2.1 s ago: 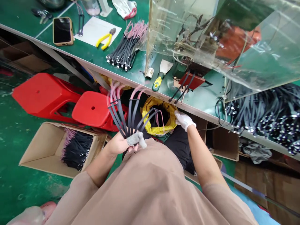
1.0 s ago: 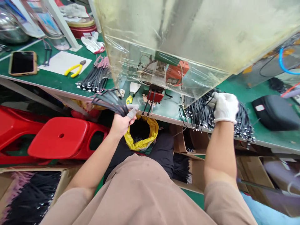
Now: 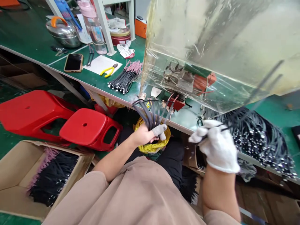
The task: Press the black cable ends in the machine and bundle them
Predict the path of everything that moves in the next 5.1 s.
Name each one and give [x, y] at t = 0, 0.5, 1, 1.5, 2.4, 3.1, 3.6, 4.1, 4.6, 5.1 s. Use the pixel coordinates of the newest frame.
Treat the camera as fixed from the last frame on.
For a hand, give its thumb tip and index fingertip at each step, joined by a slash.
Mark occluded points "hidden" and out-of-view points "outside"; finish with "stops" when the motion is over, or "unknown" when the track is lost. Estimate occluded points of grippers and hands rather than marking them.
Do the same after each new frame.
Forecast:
bundle of black cables with pink wires: [149, 116] [101, 119] [115, 119] [115, 120] [137, 144] [131, 146] [126, 136] [139, 144] [123, 137] [126, 126]
black cable pair: [165, 114] [133, 122] [138, 120] [138, 122] [149, 145] [150, 151] [141, 140] [142, 140] [143, 140] hidden
black cable pair: [241, 112] [173, 119] [173, 117] [173, 117] [171, 111] stops
left hand: [167, 128]/[161, 139] [134, 134]/[134, 145] [140, 132]/[138, 143] [139, 133]/[137, 145] [151, 159]/[144, 167] [144, 166]/[136, 179] [139, 151]/[136, 162] [150, 156]/[144, 165] [135, 157]/[130, 170] [140, 139]/[144, 135]
right hand: [212, 129]/[207, 124] [169, 126]/[165, 125] [173, 103]/[171, 101] [172, 102]/[171, 102] [159, 120]/[158, 126] [165, 122]/[166, 126] [162, 126]/[163, 128] [159, 129]/[158, 129] [157, 133]/[160, 133] [177, 131]/[175, 128]

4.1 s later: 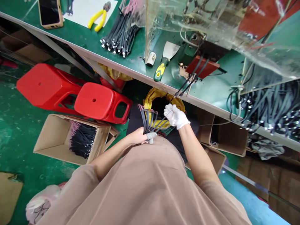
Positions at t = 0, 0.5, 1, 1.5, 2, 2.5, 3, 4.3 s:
bundle of black cables with pink wires: [147, 121] [125, 115] [123, 102] [137, 81] [183, 70] [159, 85] [40, 90] [86, 104]
black cable pair: [192, 78] [192, 78] [192, 78] [192, 78] [195, 77] [185, 84] [118, 92] [133, 102]
black cable pair: hidden hidden hidden hidden outside hidden [191, 94] [195, 73]
left hand: [159, 135]/[152, 142] [140, 138]/[135, 150] [144, 121]/[149, 114] [174, 97]/[171, 96] [207, 95]/[195, 93] [190, 110]/[176, 118] [111, 123]/[126, 132] [128, 129]/[133, 140]
right hand: [171, 104]/[169, 105] [168, 109]/[171, 109] [195, 108]/[192, 104] [262, 94]/[262, 97] outside outside [181, 104]/[177, 101] [191, 72]/[171, 87]

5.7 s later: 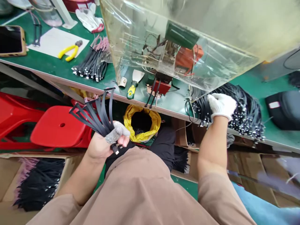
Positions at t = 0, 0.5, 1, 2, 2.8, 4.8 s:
bundle of black cables with pink wires: [97, 116] [106, 104] [137, 87] outside [59, 116] [113, 98]
black cable pair: [153, 94] [153, 94] [155, 92] [70, 107] hidden hidden
black cable pair: hidden hidden [237, 93] [158, 116] [157, 104] [152, 96]
left hand: [122, 131]/[125, 135] [136, 114]/[136, 114] [158, 98]/[152, 98] [81, 149]/[101, 150] [99, 133]/[108, 139] [143, 108]/[139, 107]
right hand: [208, 97]/[209, 98] [224, 92]/[225, 92] [256, 77]/[246, 82] [154, 125]/[152, 123] [157, 86]/[156, 84] [153, 123]/[153, 120]

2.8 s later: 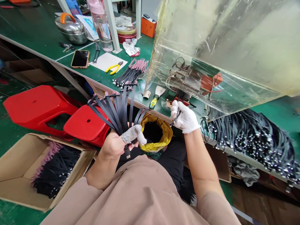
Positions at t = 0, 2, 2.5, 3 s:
bundle of black cables with pink wires: [116, 112] [141, 105] [171, 101] [168, 107]
black cable pair: [176, 117] [174, 109] [178, 107] hidden
left hand: [140, 129]/[138, 137] [164, 118]/[160, 117] [180, 119]/[175, 115] [182, 123]/[175, 126]
right hand: [177, 101]/[177, 100] [166, 134]/[166, 132] [232, 123]/[233, 124] [217, 124]/[214, 120]

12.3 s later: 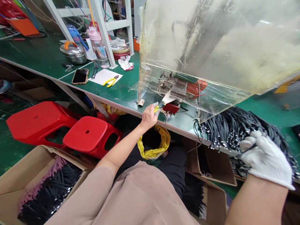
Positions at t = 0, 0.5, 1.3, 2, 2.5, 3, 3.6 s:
scraper with yellow-green handle: [161, 104] [173, 105] [178, 110] [138, 108] [135, 109] [138, 111] [140, 111]
black cable pair: hidden [245, 152] [245, 134] [169, 123] [168, 120] [165, 117] [164, 114]
left hand: [154, 113]/[157, 106] [168, 107]/[169, 104] [171, 113]/[174, 109] [132, 114]/[134, 109] [132, 116]/[131, 111] [133, 117]/[134, 111] [135, 117]/[136, 111]

